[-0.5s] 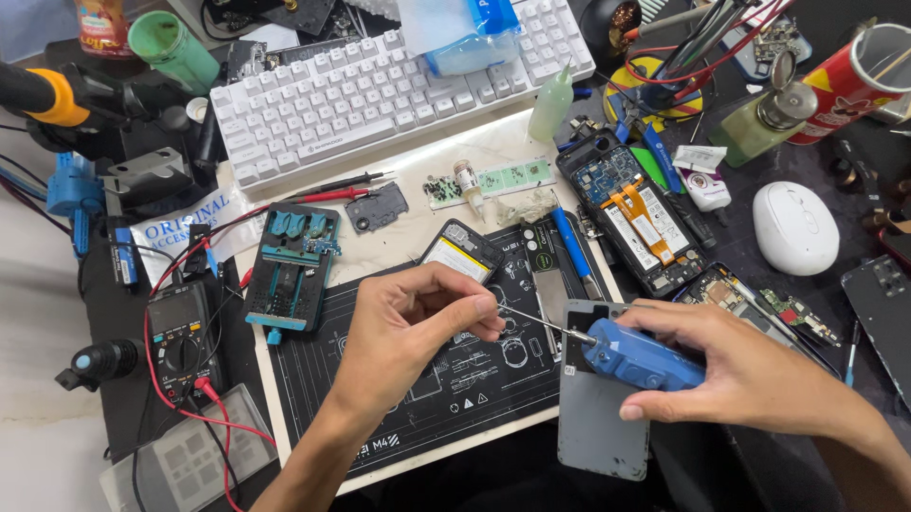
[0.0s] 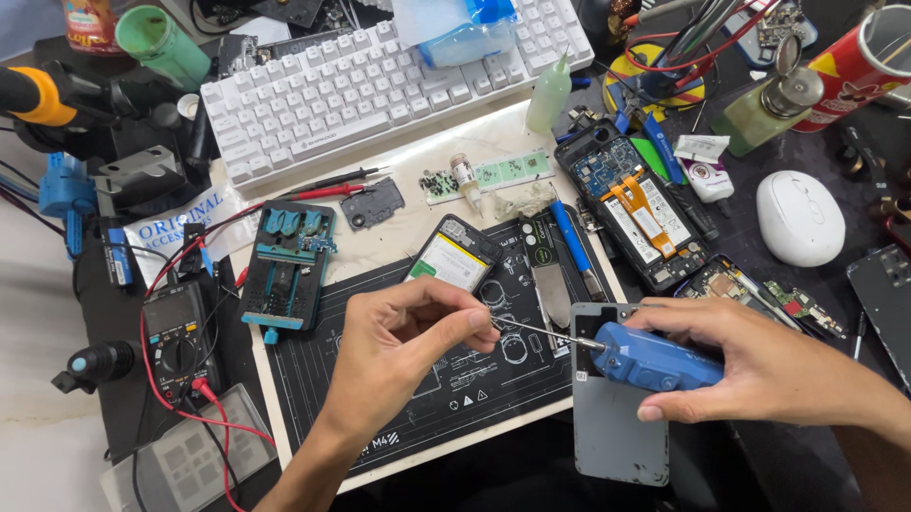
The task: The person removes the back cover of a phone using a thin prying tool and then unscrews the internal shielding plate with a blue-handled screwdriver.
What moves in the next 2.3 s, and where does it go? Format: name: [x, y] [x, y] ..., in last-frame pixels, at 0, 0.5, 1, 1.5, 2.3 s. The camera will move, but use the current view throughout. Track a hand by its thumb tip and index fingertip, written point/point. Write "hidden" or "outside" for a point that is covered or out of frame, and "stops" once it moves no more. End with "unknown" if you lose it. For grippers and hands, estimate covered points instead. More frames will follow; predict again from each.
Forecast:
blue electric screwdriver tool: [651, 360] [687, 341] [670, 357] [688, 369] [702, 387]
gray phone back cover: [621, 402] [650, 387] [638, 395] [653, 402] [664, 404]
left hand: [474, 315]/[482, 313] [383, 264]/[396, 265] [534, 332]/[526, 319] [533, 361]/[520, 346] [538, 409]/[524, 394]
right hand: [651, 417]/[622, 345] [664, 396]/[660, 344] [654, 417]/[634, 347] [681, 425]/[653, 360] [716, 445]/[665, 368]

